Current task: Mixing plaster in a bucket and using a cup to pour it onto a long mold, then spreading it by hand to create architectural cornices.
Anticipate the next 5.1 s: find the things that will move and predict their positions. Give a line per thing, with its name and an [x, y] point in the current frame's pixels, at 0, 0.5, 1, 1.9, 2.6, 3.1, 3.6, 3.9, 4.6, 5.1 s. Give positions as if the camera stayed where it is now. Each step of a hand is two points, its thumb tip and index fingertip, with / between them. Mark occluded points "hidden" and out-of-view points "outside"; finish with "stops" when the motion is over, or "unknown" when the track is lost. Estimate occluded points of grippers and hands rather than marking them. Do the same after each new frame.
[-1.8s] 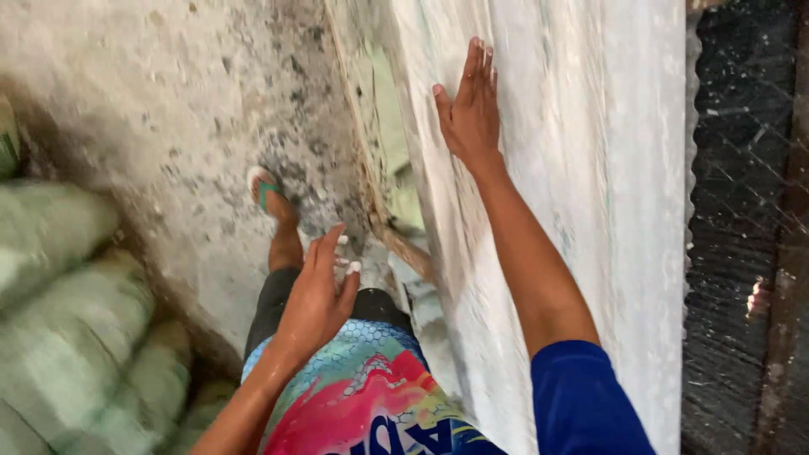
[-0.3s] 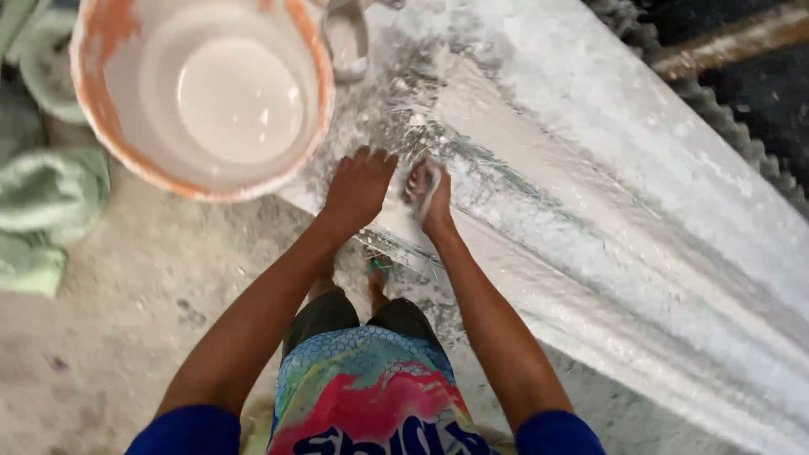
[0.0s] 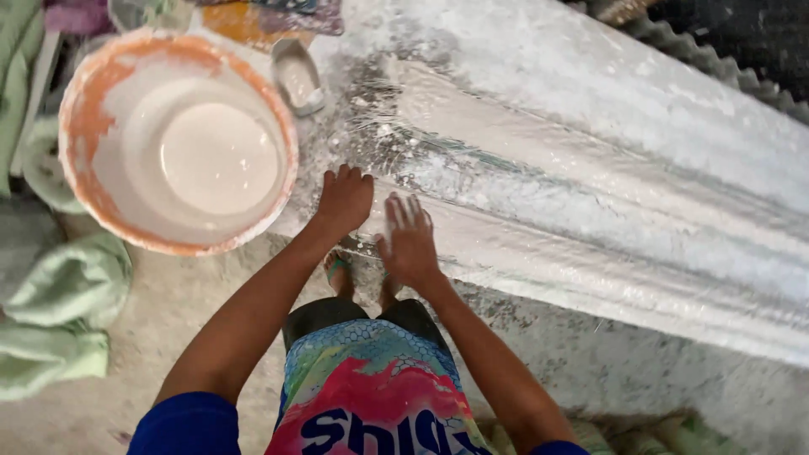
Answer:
left hand: [358, 196]/[364, 186] [348, 197]/[368, 184] [426, 213]/[441, 206] [713, 295]/[712, 287] outside outside outside outside outside outside
right hand: [378, 239]/[386, 203] [368, 227]/[388, 195] [496, 252]/[520, 231] [727, 331]/[746, 318] outside outside outside outside outside outside

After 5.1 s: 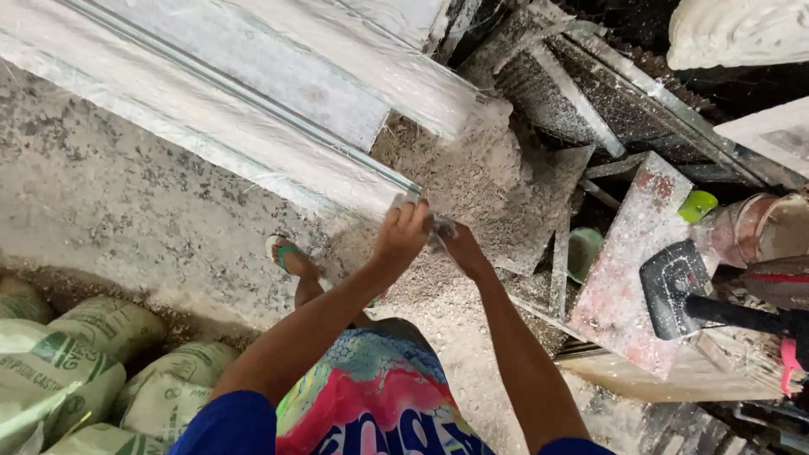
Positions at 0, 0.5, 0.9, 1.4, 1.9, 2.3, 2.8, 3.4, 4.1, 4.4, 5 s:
left hand: [423, 217]/[421, 220] [394, 205]/[386, 201] [364, 200]/[357, 195] [389, 241]/[383, 215] [391, 255]/[398, 244] [356, 233]/[363, 221] [342, 217]/[336, 225] [340, 234]/[335, 211] [132, 120]/[133, 106] [29, 64]/[37, 62] outside
right hand: [430, 229]/[422, 225] [452, 234]/[456, 205] [402, 219]/[399, 195] [409, 216]/[401, 197] [406, 223]/[402, 201] [396, 232]/[390, 197] [337, 178]/[336, 139] [358, 211]/[348, 171] [147, 100]/[119, 54] [50, 46]/outside outside

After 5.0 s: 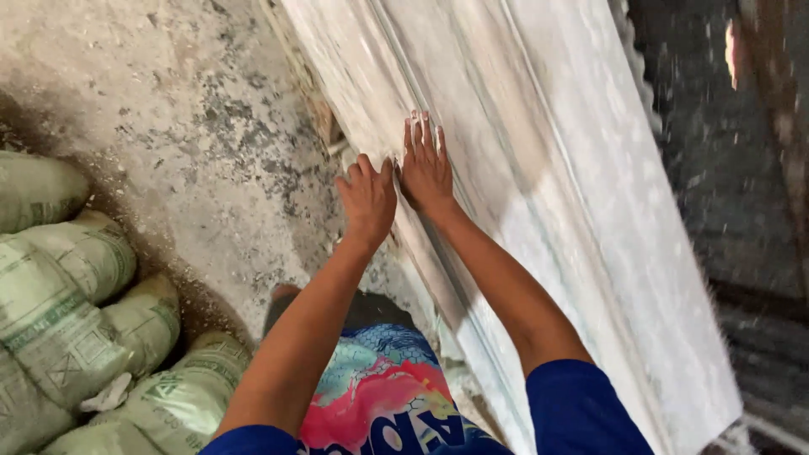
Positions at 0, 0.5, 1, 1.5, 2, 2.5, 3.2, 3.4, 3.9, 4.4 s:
left hand: [382, 174]/[386, 166] outside outside outside outside outside outside outside outside outside
right hand: [395, 161]/[408, 121] outside outside outside outside outside outside outside outside outside

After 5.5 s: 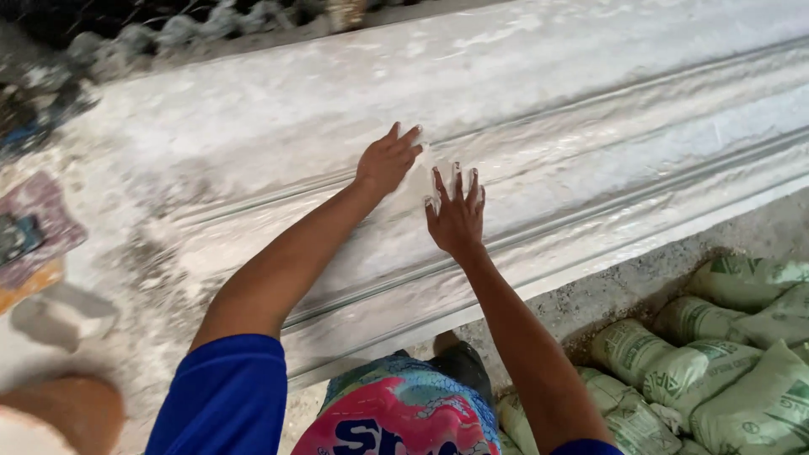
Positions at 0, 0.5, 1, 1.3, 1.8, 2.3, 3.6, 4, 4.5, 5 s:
left hand: [398, 171]/[415, 155] [519, 122]/[528, 113] [662, 80]/[676, 75] [752, 58]/[760, 50] outside outside outside outside outside outside
right hand: [427, 203]/[434, 168] [590, 170]/[598, 149] [751, 135]/[757, 116] outside outside outside outside outside outside outside

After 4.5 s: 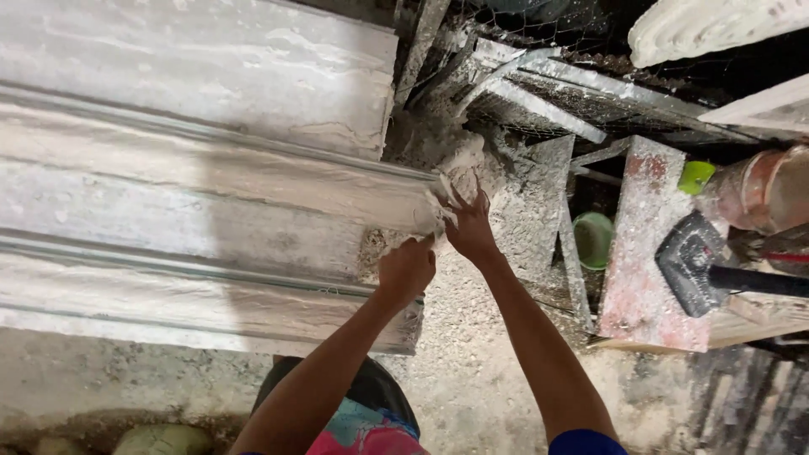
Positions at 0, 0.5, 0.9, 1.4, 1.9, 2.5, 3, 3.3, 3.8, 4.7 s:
left hand: [428, 256]/[434, 240] [398, 260]/[382, 233] [285, 225]/[279, 216] [14, 167]/[22, 160] outside outside outside outside outside outside
right hand: [443, 220]/[434, 197] [411, 229]/[392, 196] [274, 204]/[255, 171] [10, 151]/outside outside outside outside outside outside outside

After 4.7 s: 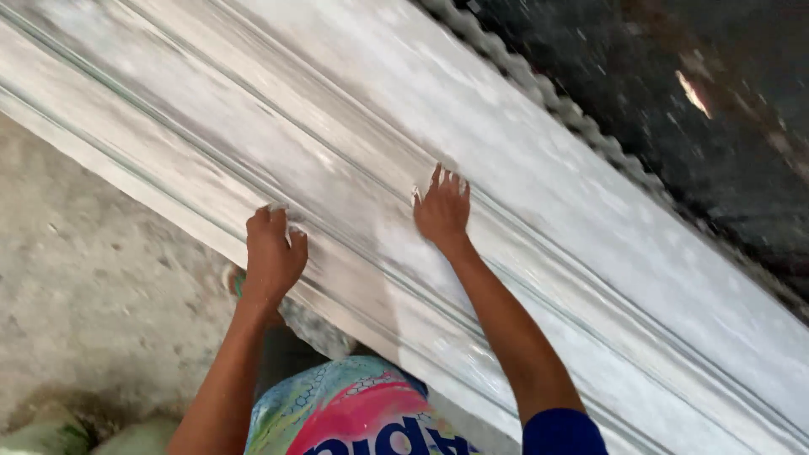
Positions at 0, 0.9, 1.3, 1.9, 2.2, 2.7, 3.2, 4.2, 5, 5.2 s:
left hand: [292, 232]/[289, 215] outside outside outside outside outside outside/[417, 448] [38, 149]/[39, 117] outside outside
right hand: [415, 193]/[438, 167] [705, 396]/[722, 371] outside outside outside/[808, 447] [667, 365]/[678, 349] [503, 255]/[513, 230] outside outside outside

